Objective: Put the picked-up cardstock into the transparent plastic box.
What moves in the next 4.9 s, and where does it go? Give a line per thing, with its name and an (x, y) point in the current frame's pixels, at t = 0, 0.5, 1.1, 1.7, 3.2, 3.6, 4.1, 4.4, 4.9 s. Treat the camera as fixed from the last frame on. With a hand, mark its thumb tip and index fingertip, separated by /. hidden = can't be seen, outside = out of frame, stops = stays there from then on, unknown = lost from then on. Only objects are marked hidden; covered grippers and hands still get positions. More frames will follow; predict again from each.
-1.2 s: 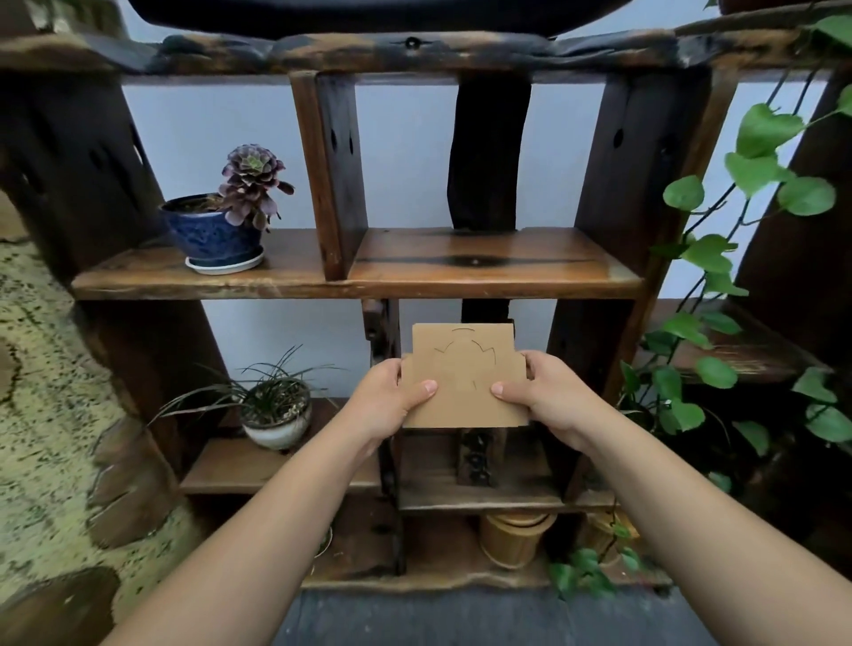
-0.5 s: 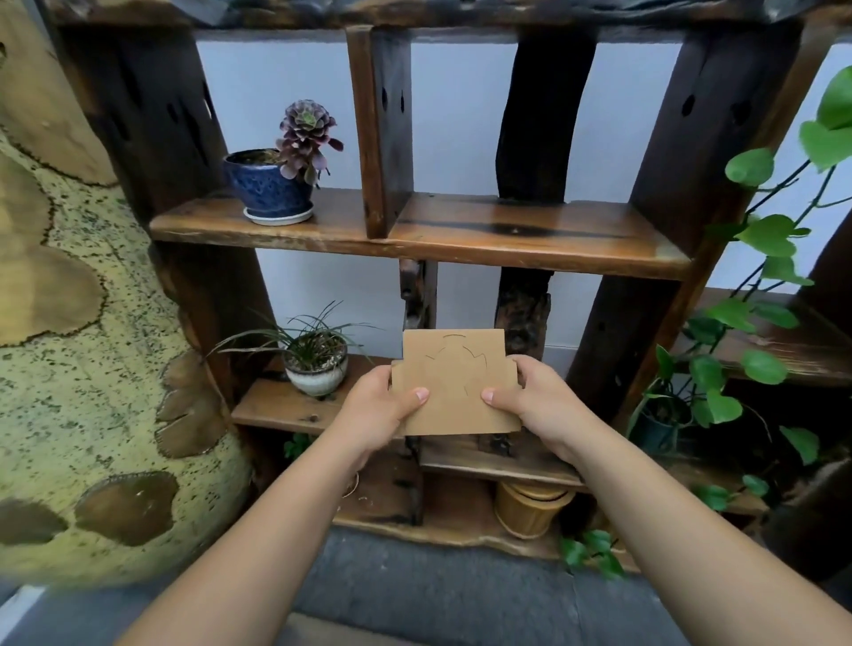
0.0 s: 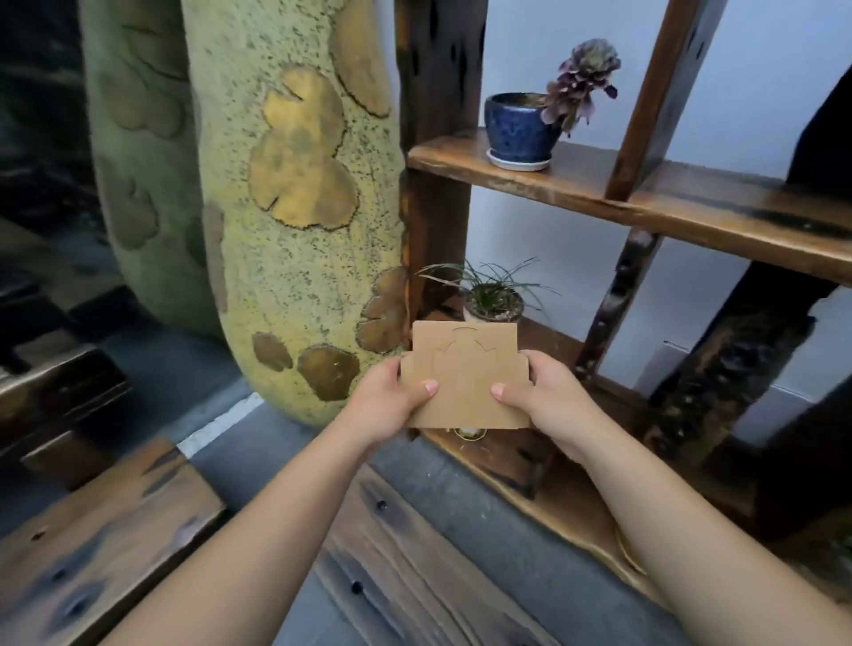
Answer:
stack of brown cardstock: (465, 376) (119, 486) outside hidden outside outside outside outside outside
left hand: (432, 384)/(423, 370) (72, 512)/(63, 504) outside unknown
right hand: (490, 388)/(496, 362) (155, 481)/(166, 446) outside unknown

